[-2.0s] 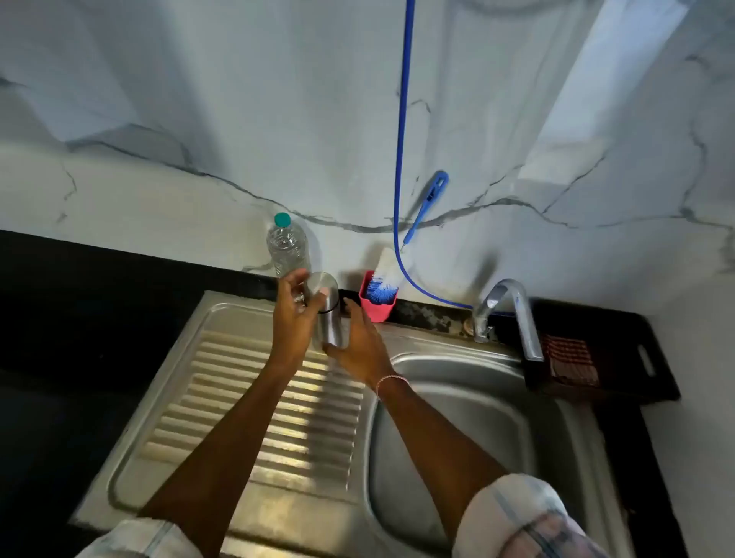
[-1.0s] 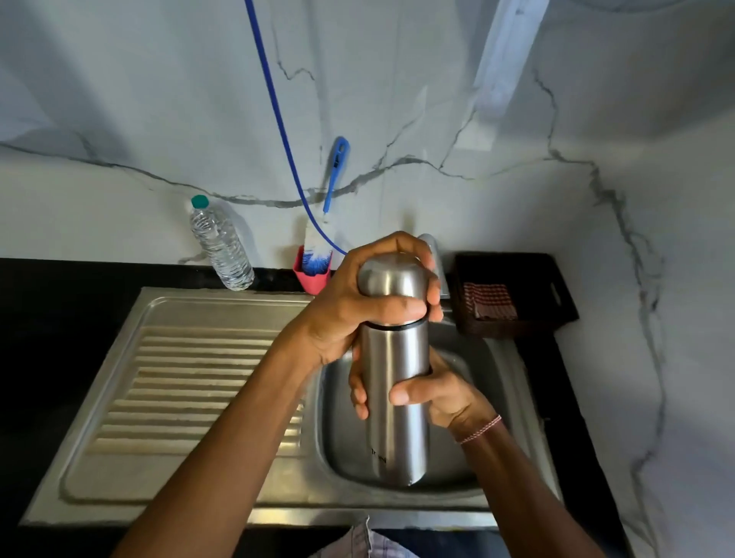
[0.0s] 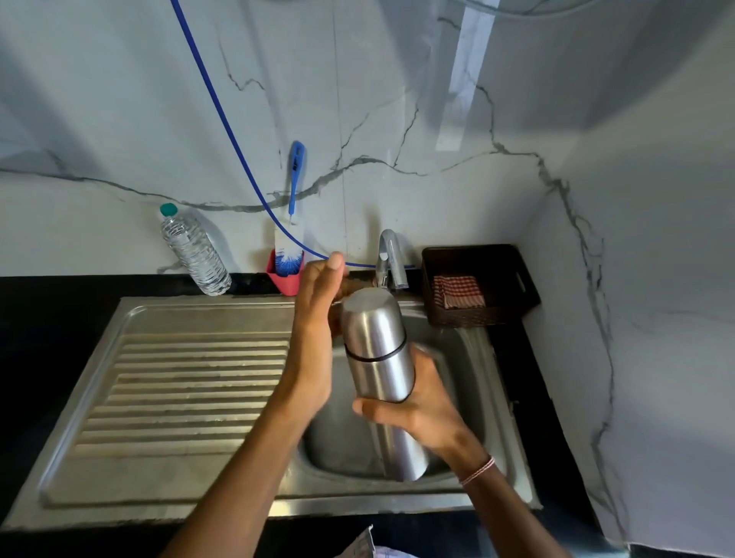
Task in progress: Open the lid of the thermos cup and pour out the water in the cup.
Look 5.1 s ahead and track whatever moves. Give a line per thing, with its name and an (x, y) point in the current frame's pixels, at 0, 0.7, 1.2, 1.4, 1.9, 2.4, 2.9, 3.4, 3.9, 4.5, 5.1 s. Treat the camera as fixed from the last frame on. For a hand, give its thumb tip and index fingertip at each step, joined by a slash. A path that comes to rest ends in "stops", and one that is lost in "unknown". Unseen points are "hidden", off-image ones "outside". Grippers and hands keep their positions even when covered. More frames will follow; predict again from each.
stainless steel thermos body: (390, 408) (377, 401) (366, 398) (375, 374) (386, 362) (381, 361) (375, 371) (366, 374) (369, 369) (360, 378) (365, 379)
steel thermos cup lid with black lining: (372, 322) (350, 315) (335, 308) (351, 289) (325, 261) (256, 307) (261, 355) stops
black thermos stopper: hidden hidden hidden hidden (370, 283) (365, 288) (361, 308) (349, 310) (352, 290) (334, 304) (338, 300)
left hand: (343, 261)/(352, 276) (365, 241)/(390, 292) (357, 246)/(377, 286) (371, 266)/(371, 258) (351, 283)/(321, 251) (282, 321)/(257, 296) (276, 370)/(261, 350) (298, 309)/(289, 303) (386, 293)/(384, 258) (360, 269)/(379, 277) (358, 255)/(368, 300)
right hand: (355, 402)/(366, 355) (345, 407)/(345, 367) (332, 398)/(338, 360) (338, 363)/(362, 323) (348, 352)/(378, 315) (344, 352)/(373, 322) (342, 371)/(367, 339) (335, 372)/(356, 338) (340, 367)/(345, 345) (334, 382)/(332, 346) (338, 381)/(339, 347)

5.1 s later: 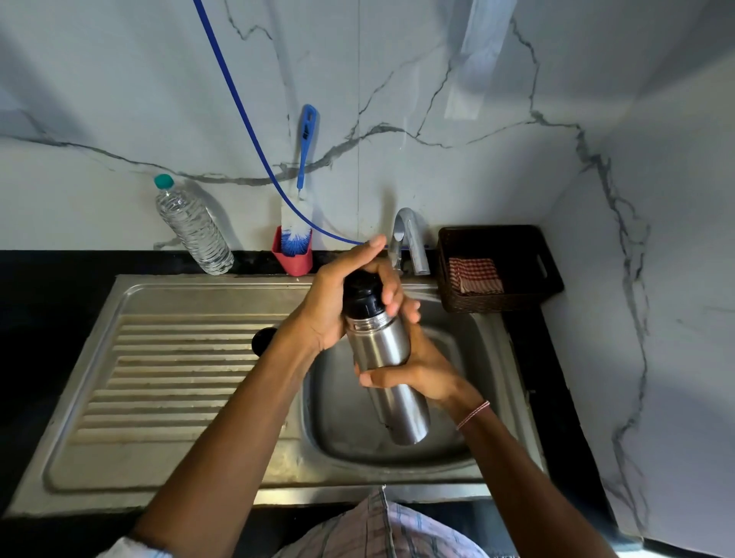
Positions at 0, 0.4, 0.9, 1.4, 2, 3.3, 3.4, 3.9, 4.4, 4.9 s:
stainless steel thermos body: (388, 377) (394, 363) (396, 349) (400, 346) (422, 348) (397, 370) (396, 370) (396, 380) (392, 394) (395, 401)
black thermos stopper: (363, 295) (371, 285) (377, 277) (364, 264) (355, 289) (244, 377) (246, 376) stops
left hand: (386, 243)/(397, 295) (363, 231)/(411, 249) (389, 283)/(392, 252) (381, 258)/(365, 245) (373, 317)/(350, 276) (263, 388)/(235, 371) (265, 388)/(239, 369) (310, 414)/(295, 385) (305, 421)/(283, 387) (307, 430)/(288, 391)
right hand: (359, 380)/(359, 341) (364, 366)/(371, 330) (364, 344)/(392, 313) (366, 347)/(397, 316) (390, 347)/(419, 314) (370, 379)/(391, 346) (369, 378)/(390, 347) (376, 393)/(391, 350) (377, 410)/(383, 367) (381, 419)/(383, 373)

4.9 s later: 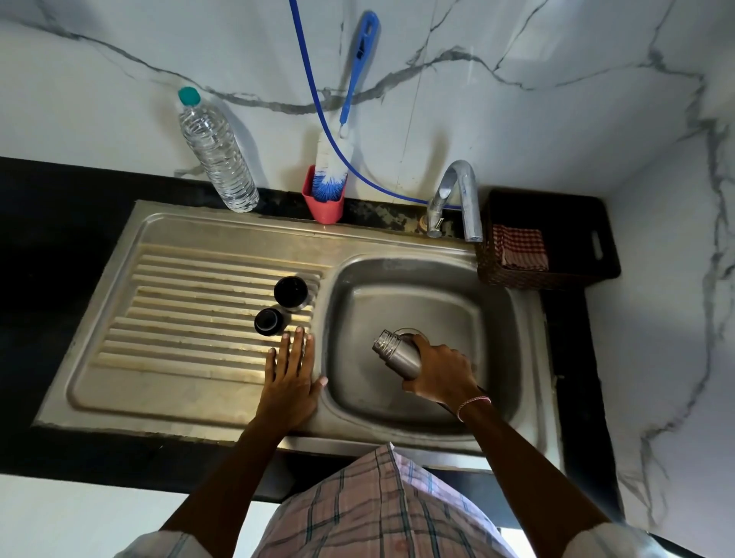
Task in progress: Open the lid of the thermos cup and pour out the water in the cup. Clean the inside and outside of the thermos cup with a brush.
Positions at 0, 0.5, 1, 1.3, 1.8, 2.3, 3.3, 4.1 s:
stainless steel thermos body: (418, 368) (419, 365) (425, 358) (427, 350) (426, 340) (424, 344) (272, 256) (231, 275)
left hand: (324, 383)/(307, 342) (330, 404)/(308, 345) (330, 405)/(308, 344) (330, 408)/(308, 344) (330, 408)/(307, 345) (333, 405)/(310, 345) (251, 351)/(202, 321) (253, 334)/(206, 309)
right hand: (401, 385)/(408, 339) (403, 380)/(408, 334) (403, 376)/(411, 333) (402, 366)/(410, 328) (402, 341)/(406, 327) (400, 348)/(403, 339) (231, 277)/(269, 210) (209, 295)/(220, 247)

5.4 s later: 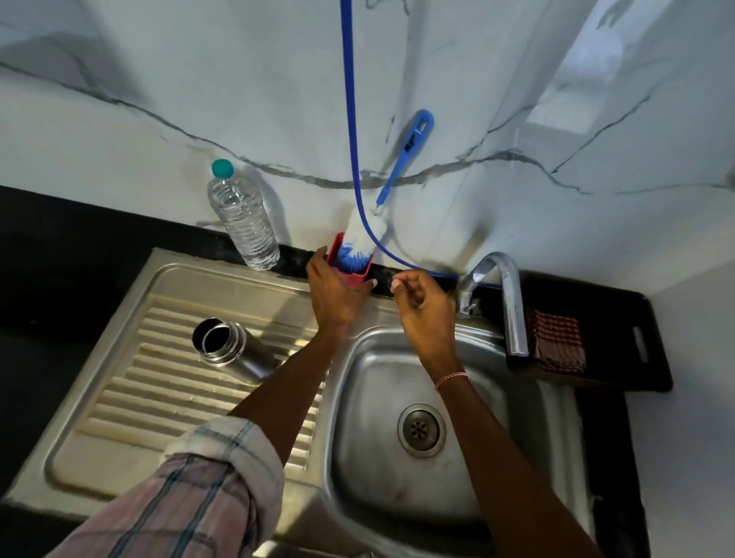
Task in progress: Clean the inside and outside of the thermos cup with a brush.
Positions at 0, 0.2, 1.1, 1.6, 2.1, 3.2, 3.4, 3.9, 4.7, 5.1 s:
red plastic holder cup: (349, 265) (352, 261) (321, 311) (349, 384) (373, 418) (385, 424) (382, 426) (399, 432) (409, 435) (394, 432)
blue and white bottle brush: (379, 204) (379, 203) (321, 237) (425, 455) (491, 529) (529, 537) (552, 531) (528, 546) outside outside
left hand: (378, 284)/(324, 254) (377, 270)/(334, 246) (348, 317)/(300, 292) (374, 412)/(347, 361) (395, 457)/(373, 388) (407, 461)/(391, 398) (406, 465)/(383, 399) (425, 474)/(403, 405) (431, 477)/(408, 404) (414, 473)/(393, 405)
right hand: (395, 284)/(395, 281) (403, 283)/(402, 282) (334, 267)/(370, 207) (470, 379)/(477, 385) (515, 482)/(513, 484) (540, 462)/(533, 449) (573, 466)/(564, 447) (531, 492)/(532, 487) (551, 486)/(540, 474) (627, 514)/(607, 497)

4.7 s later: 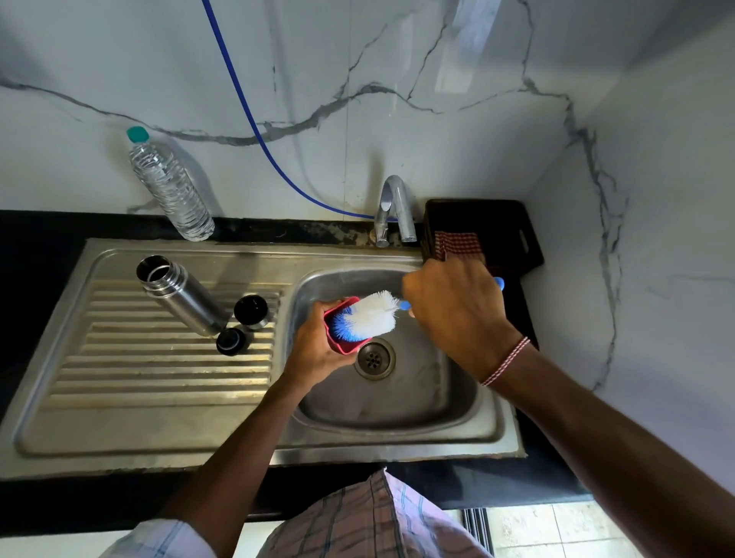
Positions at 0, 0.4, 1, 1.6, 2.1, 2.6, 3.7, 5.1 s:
stainless steel thermos body: (184, 298) (184, 298) (184, 298) (184, 298) (184, 298) (184, 298) (184, 298) (315, 294)
red plastic holder cup: (343, 327) (332, 330) (340, 332) (311, 293) (295, 262) (264, 231) (264, 207) (272, 217)
blue and white bottle brush: (402, 305) (421, 300) (396, 321) (417, 293) (414, 331) (397, 324) (395, 331) (461, 350)
left hand: (365, 353)/(340, 305) (353, 357)/(328, 310) (361, 360)/(339, 312) (336, 318)/(307, 281) (318, 286)/(284, 256) (293, 244)/(255, 230) (292, 236)/(241, 209) (343, 307)/(322, 271)
right hand: (421, 292)/(415, 290) (451, 276)/(443, 274) (420, 308)/(408, 309) (453, 305)/(453, 291) (439, 366)/(441, 366) (416, 361)/(414, 356) (416, 361)/(414, 359) (486, 399)/(479, 388)

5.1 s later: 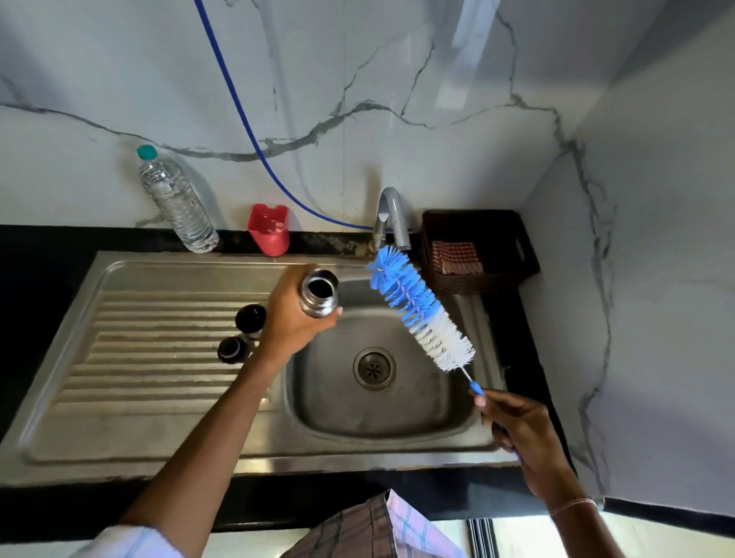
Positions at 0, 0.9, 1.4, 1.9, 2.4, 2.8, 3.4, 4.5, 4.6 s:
stainless steel thermos body: (312, 301) (328, 324) (328, 328) (341, 333) (341, 336) (356, 334) (361, 342) stops
blue and white bottle brush: (455, 356) (471, 323) (441, 318) (421, 337) (415, 341) (406, 331) (406, 341) (409, 352) (410, 357)
left hand: (339, 314)/(319, 278) (359, 349)/(361, 311) (359, 351)/(362, 311) (375, 360)/(378, 322) (376, 360)/(378, 320) (384, 360)/(390, 321) (386, 368)/(392, 329) (391, 370)/(398, 335) (392, 373)/(398, 339)
right hand: (480, 403)/(474, 393) (514, 320)/(521, 322) (486, 328)/(496, 331) (441, 339)/(451, 348) (463, 345)/(454, 340) (453, 343)/(452, 344) (447, 356)/(447, 356) (437, 369)/(436, 368) (437, 363)/(433, 374)

